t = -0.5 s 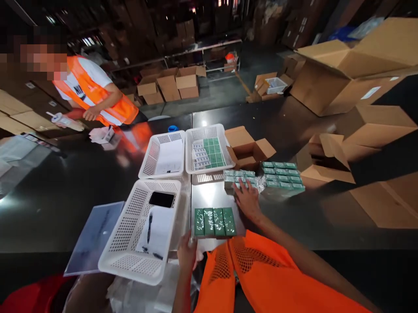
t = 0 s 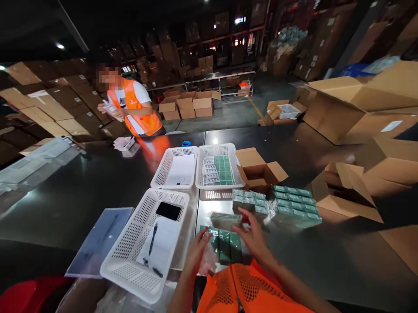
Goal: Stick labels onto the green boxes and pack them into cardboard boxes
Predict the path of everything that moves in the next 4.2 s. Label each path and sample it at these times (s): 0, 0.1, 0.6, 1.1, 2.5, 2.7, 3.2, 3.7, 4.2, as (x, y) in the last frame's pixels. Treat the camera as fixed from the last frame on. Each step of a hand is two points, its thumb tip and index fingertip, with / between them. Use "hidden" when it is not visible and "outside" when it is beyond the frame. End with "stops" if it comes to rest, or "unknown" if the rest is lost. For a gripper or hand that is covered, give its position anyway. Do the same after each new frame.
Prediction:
small green box: (226, 221) (214, 235) (222, 231) (250, 241) (253, 236) stops
small green box: (261, 214) (261, 214) (261, 214) (261, 214) (233, 231) (234, 228) (270, 232) (259, 246) (261, 248)
crumpled clear plastic wrap: (208, 258) (212, 253) (226, 271) (211, 278) (229, 260) (235, 270) (231, 268) (206, 280) (216, 280)
left hand: (209, 232)/(212, 233) (208, 222)/(214, 222) (233, 249)/(230, 239) (212, 258)/(212, 264) (237, 230)/(234, 230) (244, 242)/(240, 238) (240, 264)/(235, 272) (208, 262)/(199, 246) (222, 252)/(219, 253)
right hand: (235, 228)/(235, 213) (224, 248)/(222, 227) (235, 247)/(232, 230) (252, 226)/(253, 225) (246, 251)/(242, 240) (250, 251)/(249, 240) (274, 218)/(269, 220) (253, 233)/(258, 229) (258, 212)/(255, 206)

